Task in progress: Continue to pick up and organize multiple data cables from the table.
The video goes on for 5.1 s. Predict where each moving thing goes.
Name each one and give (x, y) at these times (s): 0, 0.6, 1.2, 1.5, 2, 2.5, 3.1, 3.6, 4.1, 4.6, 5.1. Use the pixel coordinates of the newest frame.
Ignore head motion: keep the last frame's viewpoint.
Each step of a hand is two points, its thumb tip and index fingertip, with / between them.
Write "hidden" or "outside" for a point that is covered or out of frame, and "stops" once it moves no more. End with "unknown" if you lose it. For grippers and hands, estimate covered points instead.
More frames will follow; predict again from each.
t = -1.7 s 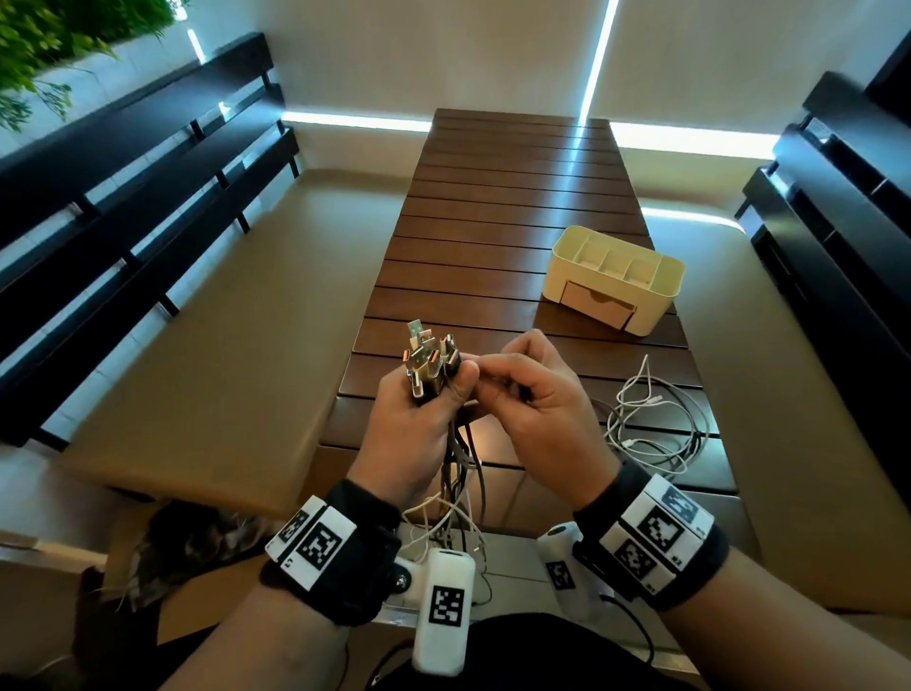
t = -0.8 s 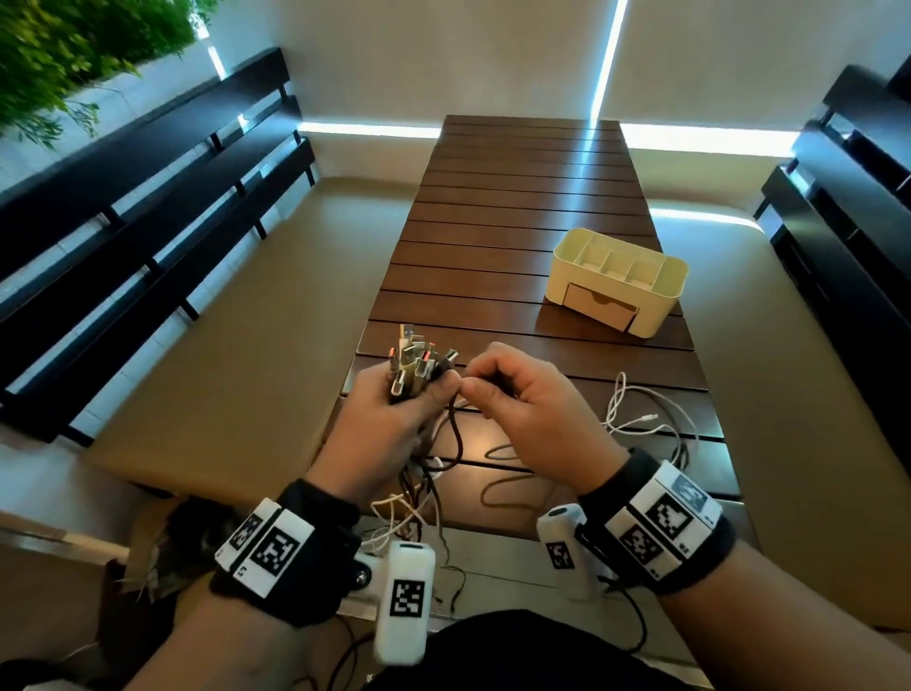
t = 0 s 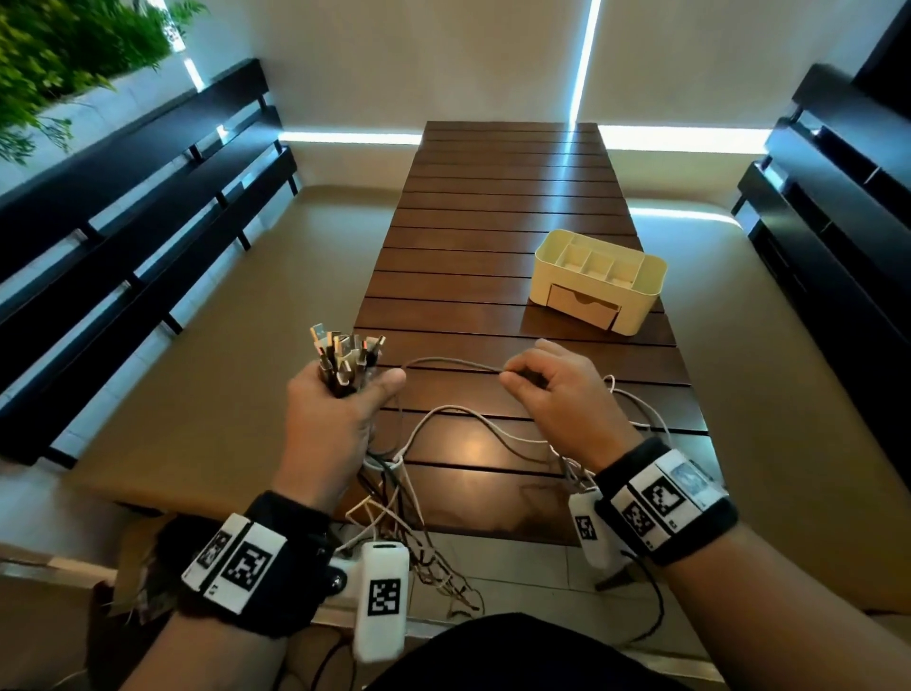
bundle of data cables: (350, 392) (337, 387) (380, 397) (360, 392) (394, 393) (345, 388) (314, 368) (401, 383) (312, 378) (375, 455) (322, 429)
dark gray cable: (448, 362) (428, 359) (457, 428) (434, 376) (448, 376) (442, 321) (432, 337) (452, 360) (415, 320) (428, 491) (422, 573)
left hand: (398, 372)/(384, 362) (375, 355)/(370, 371) (427, 388)/(411, 395) (401, 368)/(390, 385) (433, 376)/(426, 378) (381, 369)/(378, 375) (360, 338)/(356, 349) (444, 375)/(437, 378) (352, 354)/(344, 370) (421, 465)/(404, 476) (368, 395)/(352, 413)
right hand: (503, 372)/(499, 377) (476, 375)/(475, 384) (443, 394)/(439, 394) (462, 390)/(459, 397) (447, 366)/(438, 365) (506, 339)/(500, 344) (514, 349)/(508, 354) (446, 361)/(439, 355) (485, 363)/(479, 375) (440, 457)/(429, 425) (419, 526)/(404, 421)

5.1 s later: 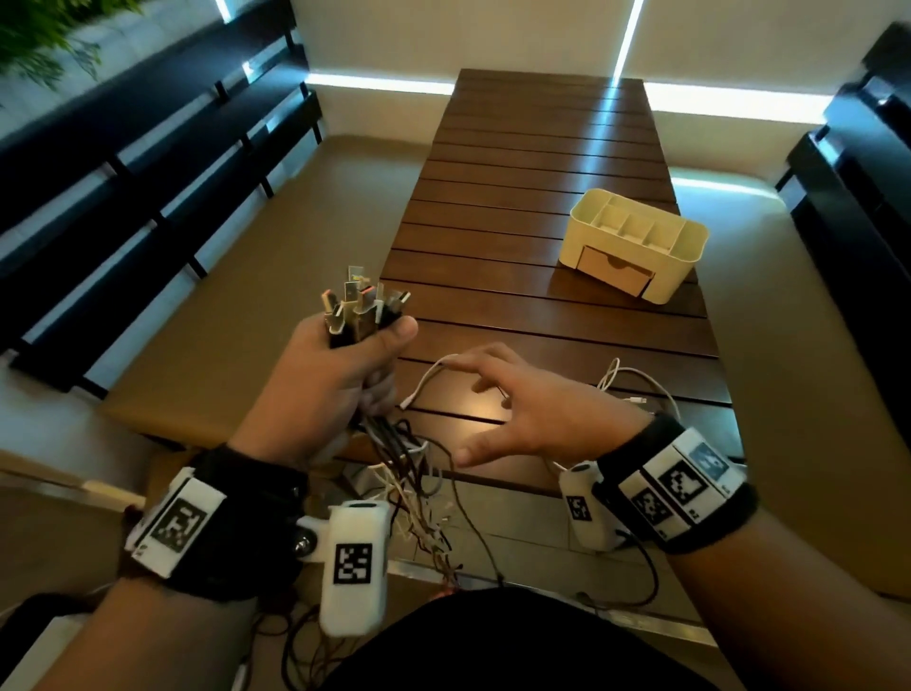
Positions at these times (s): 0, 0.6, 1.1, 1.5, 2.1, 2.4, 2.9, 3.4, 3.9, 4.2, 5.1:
bundle of data cables: (366, 356) (408, 379) (415, 384) (430, 379) (427, 370) (439, 355) (445, 340) (449, 338) (438, 351) (438, 348) (487, 308)
white data cable: (605, 378) (605, 378) (605, 378) (625, 377) (608, 339) (601, 318) (590, 315) (583, 257) (608, 311) (597, 320) (556, 311)
left hand: (413, 327)/(395, 343) (420, 303)/(430, 335) (445, 334)/(430, 350) (460, 340)/(447, 361) (453, 333)/(440, 354) (463, 321)/(453, 339) (473, 309)/(469, 320) (477, 306)/(477, 311) (466, 313)/(464, 316) (465, 309)/(465, 316) (519, 275)/(528, 270)
right hand: (453, 459)/(438, 363) (421, 440)/(426, 456) (575, 452)/(608, 472) (569, 406)/(565, 413) (586, 411)/(579, 406) (565, 407)/(555, 403) (558, 404)/(563, 407) (592, 266)/(589, 270) (628, 265)/(613, 269) (612, 265)/(612, 261) (535, 283)/(527, 270)

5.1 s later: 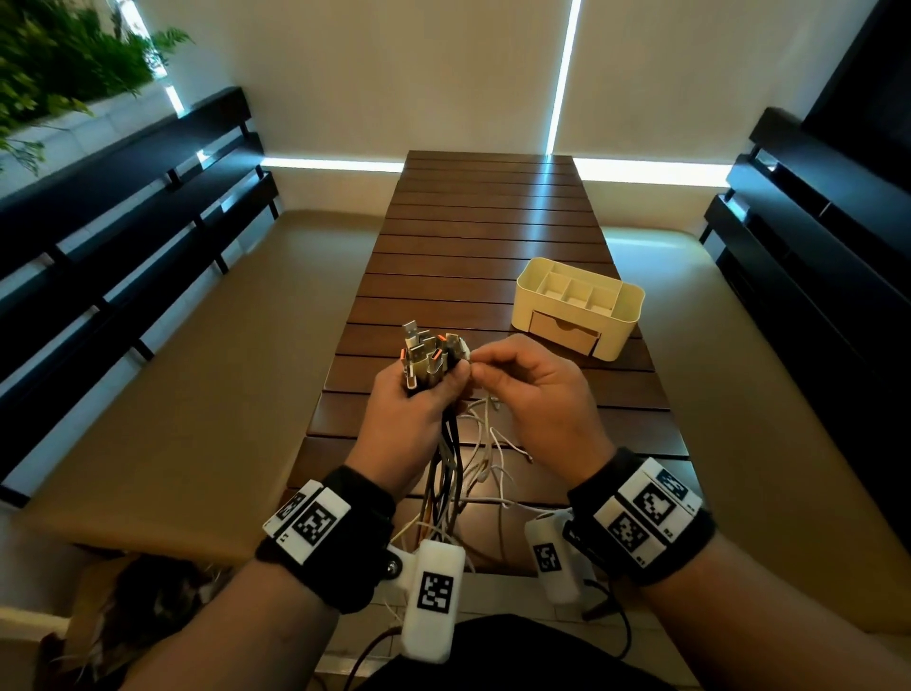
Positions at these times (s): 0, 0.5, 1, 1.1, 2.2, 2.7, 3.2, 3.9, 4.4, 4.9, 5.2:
bundle of data cables: (434, 399) (435, 403) (411, 403) (405, 403) (366, 388) (416, 394) (392, 391) (436, 401) (390, 410) (383, 381) (404, 387)
white data cable: (484, 435) (483, 441) (496, 393) (503, 387) (453, 407) (469, 379) (466, 364) (496, 386) (493, 353) (449, 378) (462, 371)
left hand: (463, 365)/(472, 358) (463, 365)/(471, 367) (417, 343)/(426, 364) (412, 338)/(416, 363) (374, 308)/(369, 331) (451, 355)/(456, 357) (422, 351)/(425, 361) (475, 382)/(479, 377) (423, 400)/(423, 395) (424, 354)/(419, 345) (446, 373)/(437, 373)
right hand: (480, 369)/(472, 357) (469, 399)/(473, 365) (550, 376)/(539, 378) (570, 367)/(558, 372) (479, 412)/(476, 425) (483, 353)/(475, 350) (502, 363)/(497, 366) (489, 365)/(483, 362) (537, 317)/(528, 326) (482, 372)/(472, 367) (471, 364)/(467, 367)

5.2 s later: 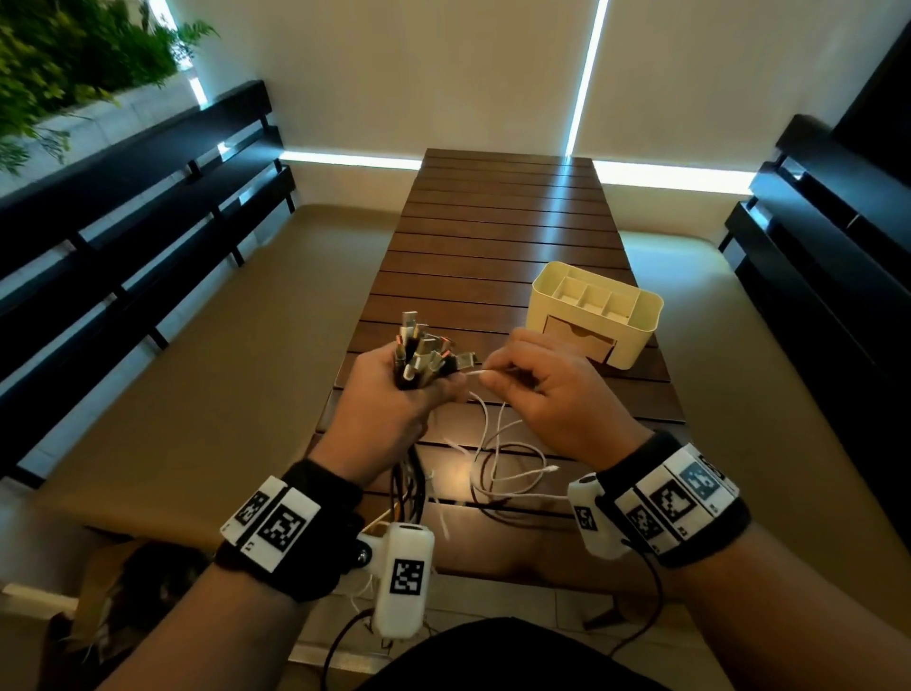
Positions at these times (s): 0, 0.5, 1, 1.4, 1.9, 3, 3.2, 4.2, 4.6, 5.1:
bundle of data cables: (417, 392) (346, 408) (400, 387) (419, 398) (362, 395) (345, 403) (352, 409) (404, 426) (433, 445) (383, 426)
white data cable: (477, 378) (456, 360) (477, 395) (484, 408) (472, 374) (466, 341) (471, 351) (485, 554) (488, 534) (485, 550)
left hand: (461, 379)/(451, 378) (383, 386)/(379, 382) (443, 368)/(434, 359) (467, 391)/(458, 389) (412, 390)/(402, 387) (385, 376)/(384, 376) (394, 382)/(391, 380) (448, 398)/(445, 399) (476, 419)/(476, 414) (414, 378)/(412, 380)
right hand: (486, 371)/(482, 374) (520, 354)/(514, 363) (460, 401)/(462, 408) (467, 396)/(464, 401) (526, 357)/(516, 362) (547, 349)/(546, 357) (546, 367)/(544, 375) (545, 568)/(548, 576) (508, 526)/(504, 427) (542, 603)/(514, 525)

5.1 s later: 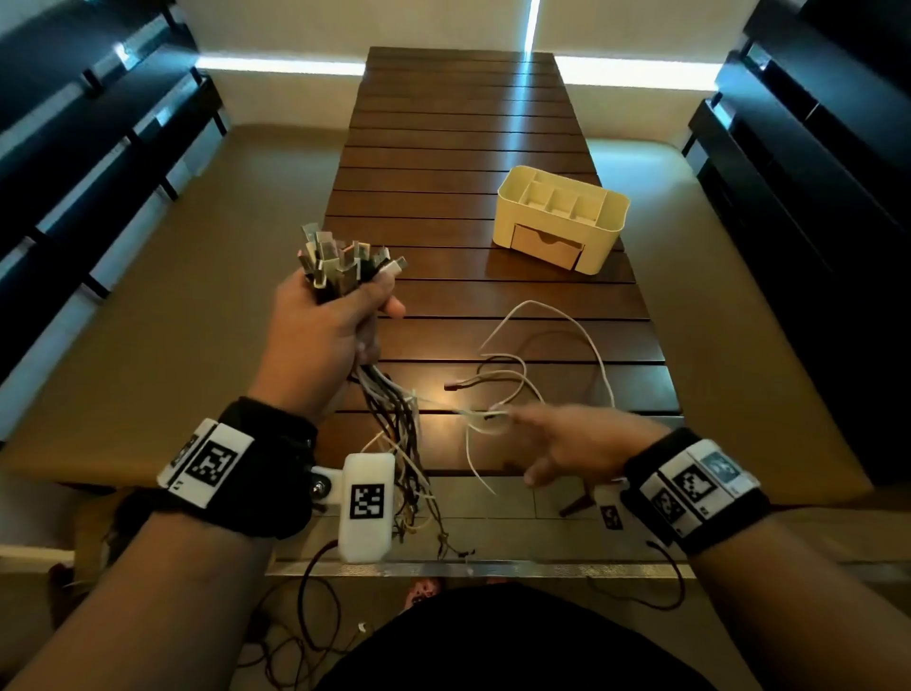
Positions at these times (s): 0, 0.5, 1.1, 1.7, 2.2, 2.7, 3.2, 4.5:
bundle of data cables: (356, 328) (410, 345) (418, 378) (423, 365) (393, 379) (386, 373) (427, 350) (398, 328)
pale pinkish-white cable: (541, 335) (541, 335) (541, 335) (541, 335) (525, 308) (528, 299) (544, 323) (486, 311)
left hand: (383, 276)/(381, 278) (428, 262)/(437, 269) (454, 339)/(452, 350) (440, 310)/(438, 324) (415, 330)/(413, 344) (409, 335)/(405, 344) (450, 313)/(459, 302) (444, 293)/(427, 306)
right hand: (524, 481)/(495, 420) (407, 438)/(408, 412) (477, 367)/(470, 293) (418, 444)/(410, 433) (474, 381)/(467, 376) (478, 359)/(474, 364) (473, 315)/(462, 313) (491, 305)/(485, 309)

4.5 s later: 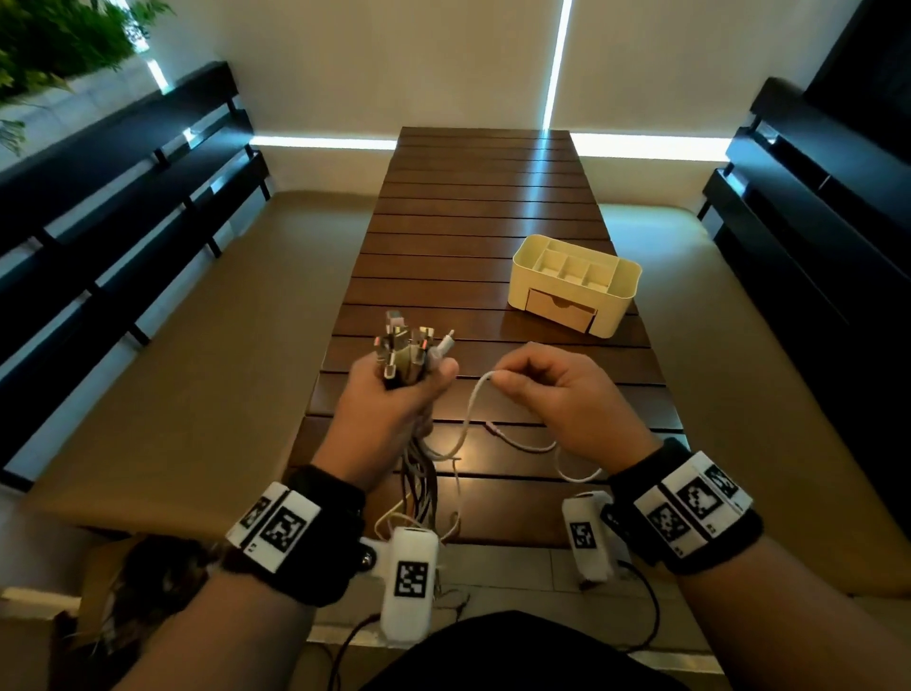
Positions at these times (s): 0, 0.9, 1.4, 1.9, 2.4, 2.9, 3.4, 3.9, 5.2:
bundle of data cables: (407, 399) (405, 406) (335, 388) (411, 419) (371, 427) (393, 420) (416, 415) (419, 426) (425, 407)
pale pinkish-white cable: (487, 392) (460, 442) (463, 376) (476, 444) (478, 413) (462, 445) (490, 456) (506, 451) (486, 486)
left hand: (451, 367)/(435, 378) (446, 395)/(439, 391) (376, 361)/(377, 364) (449, 398)/(447, 396) (408, 400)/(402, 406) (436, 393)/(432, 404) (457, 390)/(456, 396) (454, 400)/(450, 401) (464, 369)/(465, 373)
right hand: (498, 377)/(492, 381) (477, 432)/(477, 437) (522, 387)/(514, 390) (502, 427)/(494, 438) (551, 427)/(543, 437) (497, 448)/(492, 458) (515, 494)/(503, 507) (548, 484)/(539, 497) (515, 521)/(517, 481)

